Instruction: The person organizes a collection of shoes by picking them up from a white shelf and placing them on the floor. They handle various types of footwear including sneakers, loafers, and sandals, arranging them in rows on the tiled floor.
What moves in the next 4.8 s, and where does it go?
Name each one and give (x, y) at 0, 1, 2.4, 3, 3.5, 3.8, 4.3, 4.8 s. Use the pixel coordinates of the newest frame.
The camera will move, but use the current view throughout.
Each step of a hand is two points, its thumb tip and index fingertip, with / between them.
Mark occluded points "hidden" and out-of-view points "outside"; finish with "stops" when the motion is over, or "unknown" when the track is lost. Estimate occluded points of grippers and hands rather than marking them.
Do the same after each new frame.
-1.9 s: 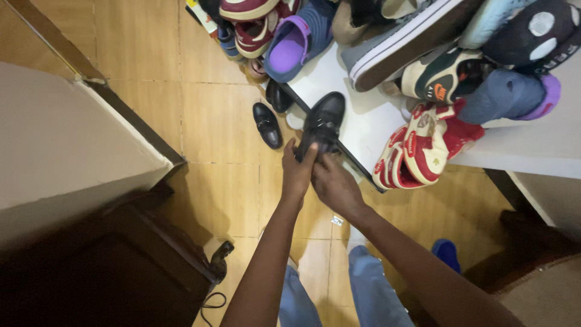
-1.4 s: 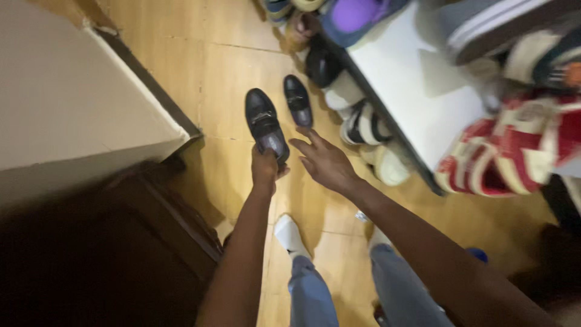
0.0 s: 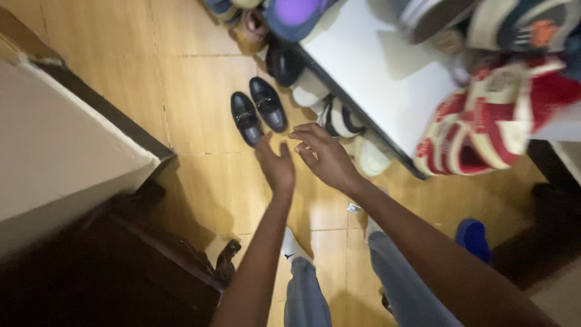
red and cream high-top sneaker: (504, 114) (495, 76) (232, 155) (216, 149) (228, 129) (222, 128) (209, 126) (209, 126)
red and cream high-top sneaker: (445, 141) (445, 141) (445, 141) (445, 141) (445, 141) (445, 141) (445, 141) (450, 124)
left hand: (284, 143)/(269, 133) (504, 140)/(468, 111) (191, 187)/(210, 170) (190, 167)/(193, 162) (196, 156)/(194, 155) (208, 155)/(208, 152) (305, 151)/(308, 144) (418, 157)/(395, 142)
right hand: (299, 149)/(292, 137) (503, 100)/outside (199, 209)/(193, 162) (207, 173)/(209, 155) (226, 143)/(225, 133) (220, 155)/(223, 133) (340, 161)/(340, 144) (426, 161)/(449, 153)

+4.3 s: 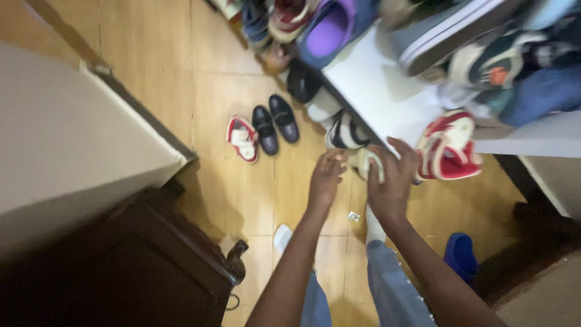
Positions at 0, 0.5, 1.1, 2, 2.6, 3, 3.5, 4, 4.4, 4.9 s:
red and cream high-top sneaker: (448, 147) (455, 145) (317, 148) (278, 102) (264, 87) (259, 81) stops
maroon and white strap sneaker: outside outside outside outside outside outside outside (229, 146) (237, 188) (231, 180)
left hand: (339, 158)/(339, 153) (436, 165)/(416, 153) (318, 164)/(295, 163) (255, 111)/(251, 105) (247, 96)/(241, 94) (257, 94)/(255, 93) (264, 109)/(267, 105) (235, 177)/(246, 168) (244, 205)/(249, 202) (238, 195)/(232, 198)
right hand: (373, 164)/(375, 150) (442, 169)/(460, 164) (331, 199)/(330, 174) (275, 132)/(274, 122) (264, 117)/(259, 91) (265, 85)/(259, 61) (294, 14)/outside (261, 198)/(235, 182) (252, 202)/(260, 196) (277, 188)/(278, 189)

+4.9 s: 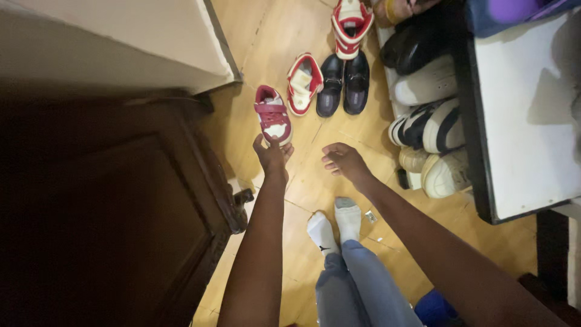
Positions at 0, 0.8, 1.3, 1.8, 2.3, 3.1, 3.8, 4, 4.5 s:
maroon and white strap sneaker: (272, 115) (286, 114) (289, 93) stops
maroon and white strap sneaker: outside outside outside outside outside (305, 29) (347, 20) stops
blue clog with purple lining: (517, 11) (517, 11) (517, 11) (517, 11) (517, 11) (517, 11) (517, 11) (517, 11) (532, 14)
left hand: (275, 136)/(264, 136) (291, 140)/(281, 130) (331, 132)/(330, 125) (364, 94)/(364, 89) (299, 88)/(300, 85) (289, 97)/(291, 94) (396, 87)/(395, 83) (416, 73)/(413, 67) (498, 27)/(456, 3)
right hand: (328, 153)/(325, 154) (347, 162)/(344, 163) (434, 63)/(440, 43) outside (339, 26)/(327, 10) (318, 67)/(321, 36) (525, 25)/(523, 42) (576, 10)/(577, 40) (559, 28)/(560, 37)

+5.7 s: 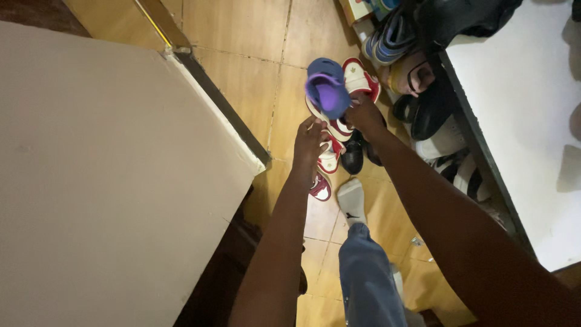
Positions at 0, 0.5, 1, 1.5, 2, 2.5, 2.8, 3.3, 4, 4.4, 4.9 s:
blue clog with purple lining: (327, 88) (309, 104) stops
black school shoe: outside outside outside outside (352, 102) (287, 150) (279, 144) (285, 161) stops
black school shoe: outside outside outside outside outside hidden hidden hidden outside outside (261, 87)
left hand: (319, 122)/(317, 117) (335, 121)/(333, 113) (426, 41)/outside (483, 59)/(452, 13) (346, 146)/(326, 136) (297, 176)/(280, 176) (280, 183)/(263, 181) (292, 176)/(279, 171) (345, 99)/(329, 90) (336, 112)/(322, 103) (280, 146)/(274, 138)
right hand: (345, 109)/(345, 99) (377, 80)/(375, 74) (467, 21)/(460, 16) (485, 57)/(467, 55) (378, 170)/(359, 151) (304, 181)/(301, 169) (299, 164)/(293, 159) (299, 163)/(289, 150) (382, 7)/outside (367, 27)/outside (281, 153)/(267, 134)

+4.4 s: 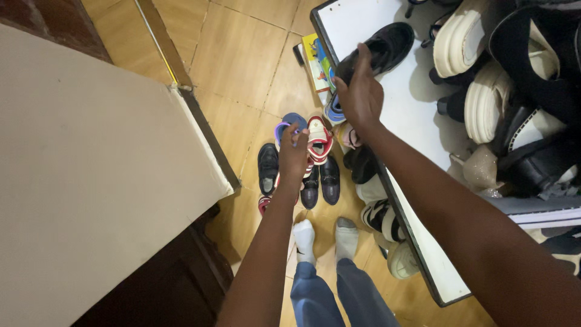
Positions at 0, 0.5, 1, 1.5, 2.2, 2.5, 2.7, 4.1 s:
black school shoe: (377, 55) (255, 104) (249, 134) (262, 146) stops
black canvas shoe with white laces: outside outside outside outside outside outside outside (272, 236)
left hand: (307, 131)/(299, 124) (262, 147)/(258, 142) (239, 162)/(231, 157) (243, 169)/(237, 164) (346, 189)/(340, 173) (475, 224)/(448, 196) (547, 253)/(505, 216) (272, 277)/(269, 262)
right hand: (337, 83)/(360, 47) (262, 148)/(255, 132) (259, 157)/(249, 149) (258, 187)/(258, 161) (446, 192)/(446, 180) outside outside (286, 267)/(297, 251)

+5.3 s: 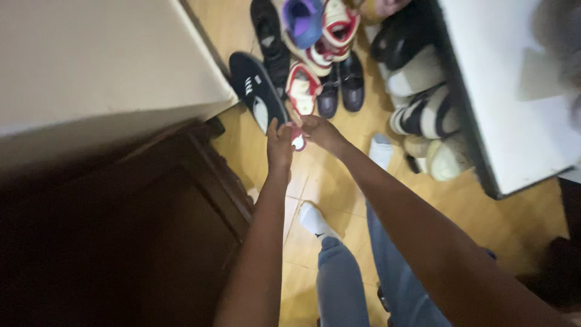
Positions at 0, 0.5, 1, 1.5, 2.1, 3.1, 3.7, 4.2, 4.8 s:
black canvas shoe with white laces: (257, 93) (276, 87) stops
black canvas shoe with white laces: outside outside outside outside outside (251, 28) stops
left hand: (289, 126)/(278, 119) (483, 71)/(453, 57) outside outside outside (264, 37)/(244, 40) (286, 34)/(266, 33) (426, 1)/outside outside
right hand: (301, 125)/(298, 121) (572, 36)/(546, 32) outside outside unknown

